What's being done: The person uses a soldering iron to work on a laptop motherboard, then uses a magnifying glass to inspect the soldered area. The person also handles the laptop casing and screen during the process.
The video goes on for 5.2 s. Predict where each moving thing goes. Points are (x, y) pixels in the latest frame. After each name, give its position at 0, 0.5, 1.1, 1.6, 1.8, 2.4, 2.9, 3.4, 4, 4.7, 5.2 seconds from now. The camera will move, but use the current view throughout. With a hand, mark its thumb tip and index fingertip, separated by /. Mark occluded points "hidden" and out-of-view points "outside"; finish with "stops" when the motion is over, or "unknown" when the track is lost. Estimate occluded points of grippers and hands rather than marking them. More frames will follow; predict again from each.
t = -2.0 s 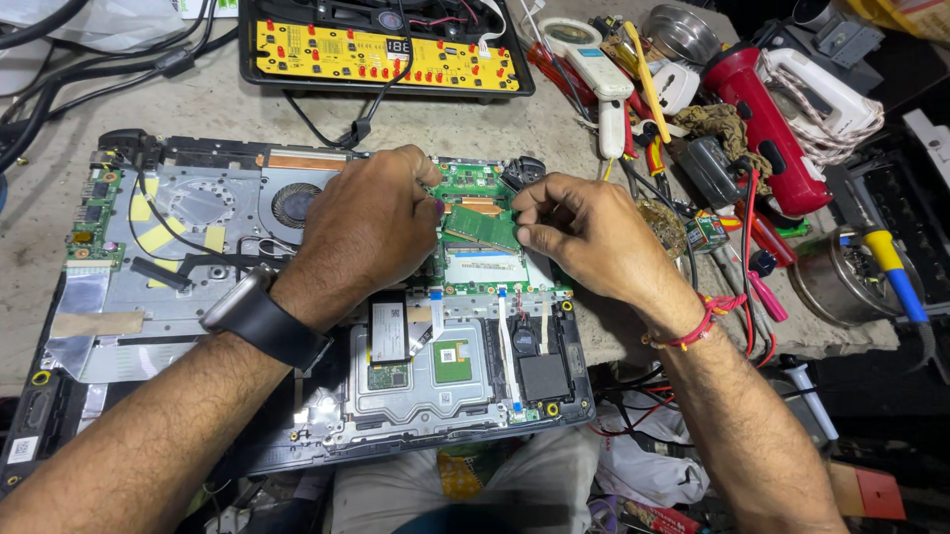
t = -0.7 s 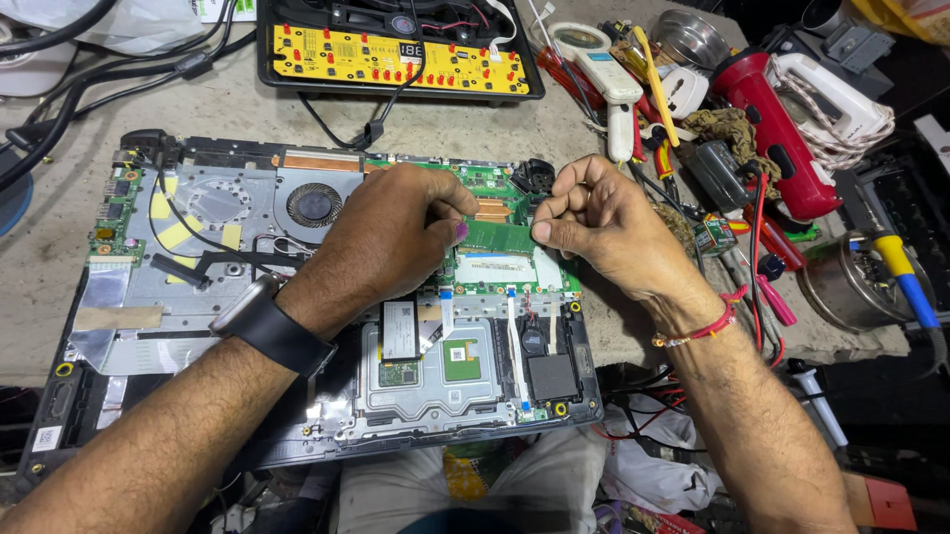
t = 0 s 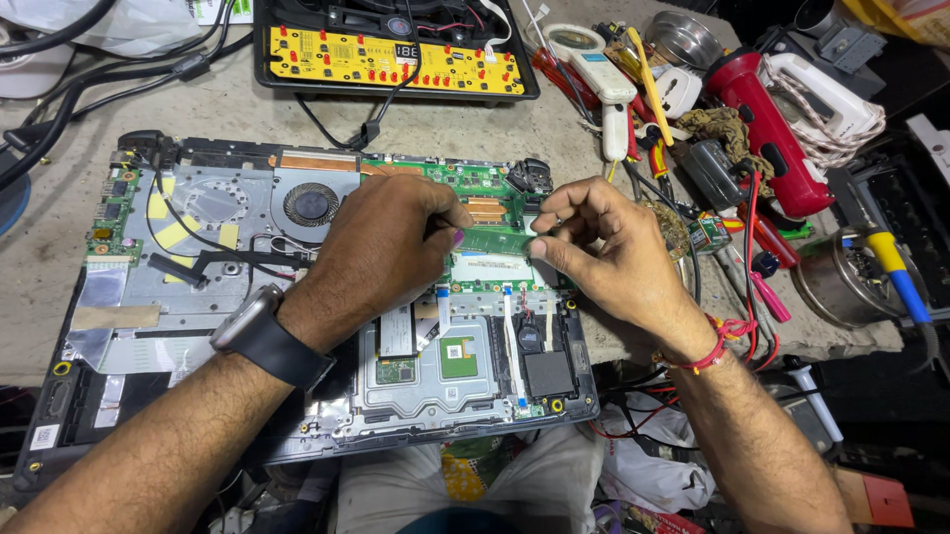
green RAM module: (494, 242) (497, 245) (494, 249) (498, 250) (500, 250) (494, 251) (495, 253) (493, 261) (493, 269) (496, 271) (493, 277)
left hand: (454, 236)/(455, 231) (463, 242)/(462, 232) (451, 253)/(464, 243) (434, 281)/(464, 254) (435, 272)/(462, 257) (439, 281)/(470, 245) (440, 288)/(468, 252) (465, 287)/(459, 266) (460, 284)/(459, 271) (461, 281)/(460, 257) (463, 284)/(459, 237)
right hand: (537, 247)/(549, 211) (542, 252)/(550, 232) (543, 257)/(542, 238) (543, 261)/(545, 245) (543, 264)/(544, 248) (538, 266)/(536, 249) (536, 269)/(536, 259) (533, 282)/(532, 270) (542, 289)/(530, 270) (537, 281)/(548, 266) (537, 284)/(542, 273)

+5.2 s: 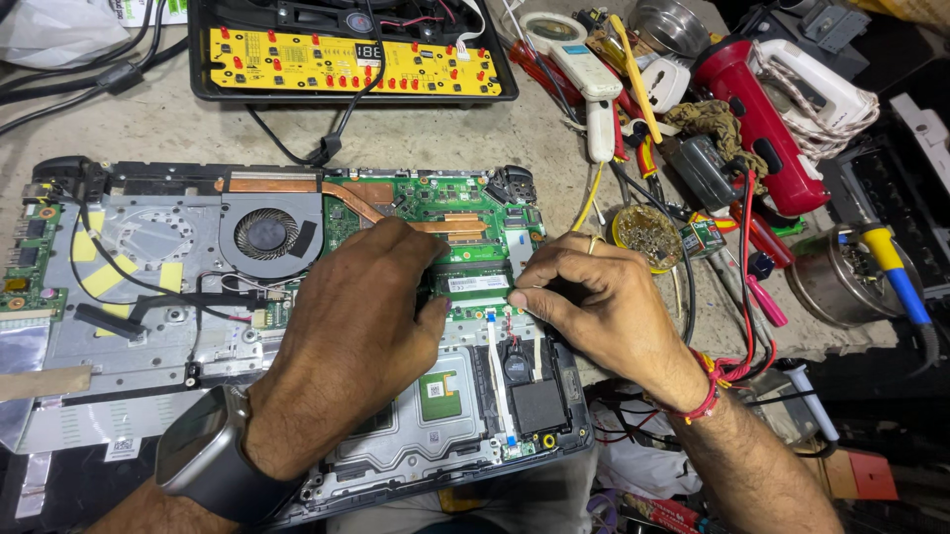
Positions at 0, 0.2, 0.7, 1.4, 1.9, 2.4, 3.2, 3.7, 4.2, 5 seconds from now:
green RAM module: (475, 286) (477, 288) (479, 289) (487, 282) (485, 282) (478, 283) (476, 265) stops
black charger cable: (122, 77) (122, 77) (122, 77) (122, 77) (122, 77) (122, 77) (122, 77) (79, 32) (67, 29) (71, 20)
left hand: (438, 306)/(432, 254) (443, 308)/(444, 282) (431, 348)/(434, 334) (447, 345)/(448, 334) (429, 334)/(441, 310) (453, 337)/(468, 308) (178, 182)/(206, 168) outside outside outside
right hand: (518, 300)/(523, 288) (514, 301)/(522, 290) (516, 301)/(536, 297) (527, 288)/(550, 291) (557, 283)/(570, 282) (535, 290)/(541, 282) (574, 247)/(584, 242) (570, 251)/(576, 247) (565, 247)/(573, 244) (556, 249)/(563, 240)

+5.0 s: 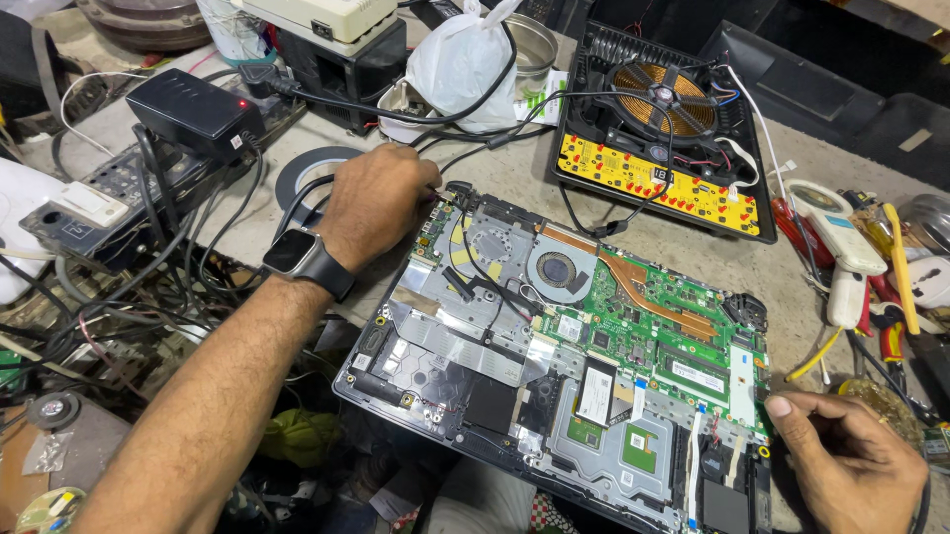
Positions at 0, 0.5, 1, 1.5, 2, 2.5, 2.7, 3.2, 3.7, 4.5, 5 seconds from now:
laptop with exposed motherboard: (567, 356) (567, 356) (567, 356) (567, 356) (567, 356) (554, 368) (552, 365) (557, 367) (558, 348) (561, 322) (562, 337)
black charger cable: (497, 139) (499, 140) (502, 140) (502, 152) (502, 164) (502, 178) stops
right hand: (778, 407)/(787, 402) (793, 399)/(800, 380) (788, 412)/(800, 382) (808, 426)/(817, 403) outside (561, 532)/outside (565, 533)/outside outside (594, 515)/outside (723, 430)/(823, 482) (710, 429)/(816, 495)

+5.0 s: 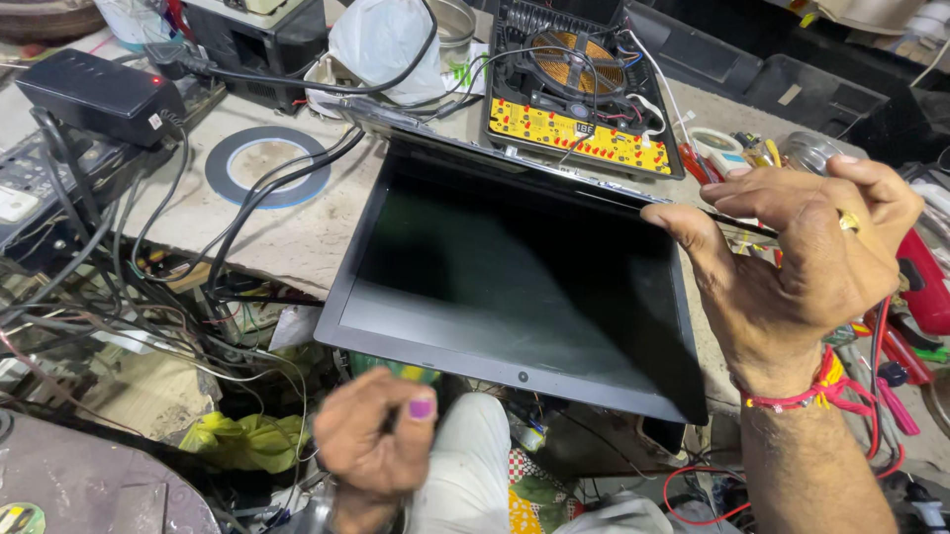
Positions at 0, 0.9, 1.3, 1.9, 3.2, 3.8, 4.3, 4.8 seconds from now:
laptop with exposed motherboard: (520, 230) (523, 225) (530, 243) (509, 273) (518, 306) (522, 313) stops
black charger cable: (448, 108) (438, 96) (440, 89) (446, 82) stops
left hand: (418, 382)/(421, 382) (395, 139)/(399, 135) (387, 142)/(399, 134) stops
right hand: (660, 212)/(748, 220) (644, 243)/(739, 219) (741, 305)/(817, 288) (792, 317)/(823, 297) (796, 341)/(768, 319) (751, 366)/(752, 318) (753, 326)/(731, 321) (747, 345)/(737, 314)

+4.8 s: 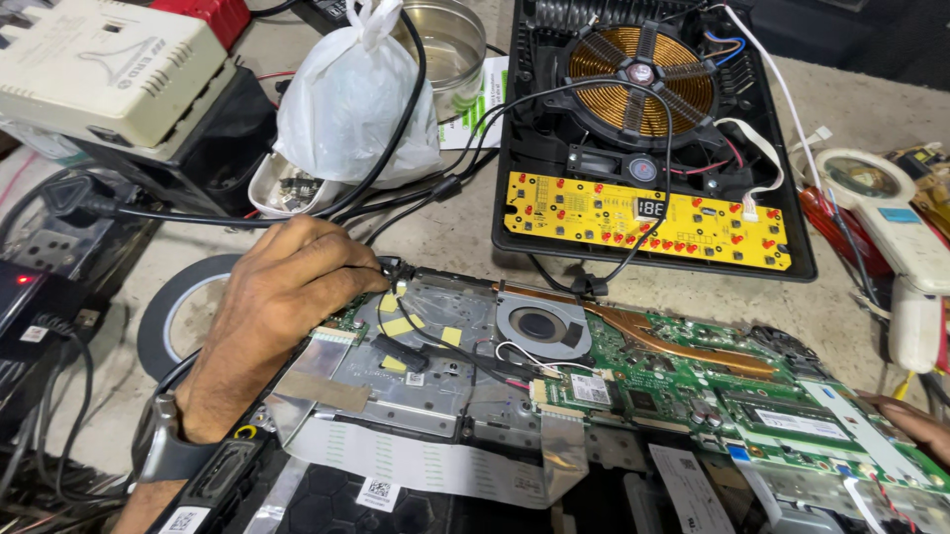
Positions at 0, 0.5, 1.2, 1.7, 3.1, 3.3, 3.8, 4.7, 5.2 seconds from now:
laptop with exposed motherboard: (572, 438) (542, 428) (525, 388) (529, 383) (496, 367) (500, 364) (519, 377) (529, 391) (528, 401)
black charger cable: (445, 188) (427, 198) (415, 170) (418, 164) (402, 154) (404, 149) (425, 170) (432, 201) (422, 208)
left hand: (357, 305)/(376, 282) (358, 297)/(370, 278) (318, 298)/(354, 252) (315, 272)/(350, 228) (301, 270)/(334, 235) (324, 244)/(338, 247) (316, 279)/(353, 233) (345, 285)/(351, 269) (350, 285)/(351, 274)
right hand: (861, 431)/(842, 382) (859, 438)/(867, 375) (823, 391)/(859, 350) (821, 391)/(864, 353) (787, 347)/(834, 321) (793, 348)/(834, 321) (786, 355)/(829, 329) (797, 349)/(829, 320) (800, 367)/(825, 344)

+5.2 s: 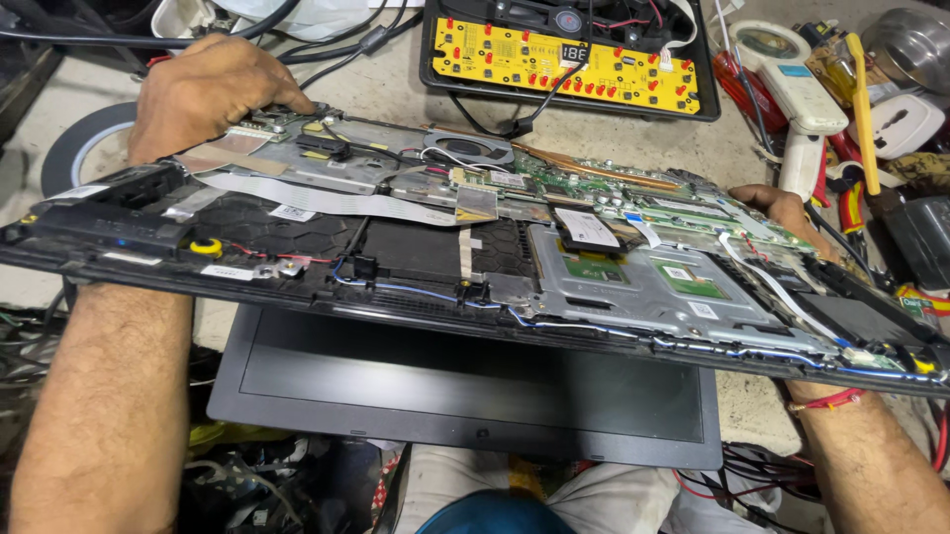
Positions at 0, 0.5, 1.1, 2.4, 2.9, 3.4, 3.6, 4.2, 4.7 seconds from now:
laptop with exposed motherboard: (482, 255) (494, 253) (498, 255) (489, 249) (481, 257) (487, 276) (487, 267) (453, 300) (462, 281)
black charger cable: (374, 39) (372, 32) (383, 43) (385, 37) (383, 43) (391, 33) (392, 32) (365, 63) (359, 45)
left hand: (302, 120)/(303, 108) (300, 117)/(304, 103) (311, 125)/(318, 113) (315, 120)/(317, 103) (306, 150)/(314, 113) (304, 154)/(323, 115) (305, 155)/(327, 113) (263, 225)/(299, 149) (263, 214)/(302, 145)
right hand: (725, 228)/(748, 207) (736, 232)/(752, 213) (727, 234)/(734, 210) (719, 228)/(734, 192) (726, 223)/(744, 182) (725, 243)/(745, 203) (728, 245)/(749, 204) (817, 207)/(825, 171) (909, 108)/(667, 139)

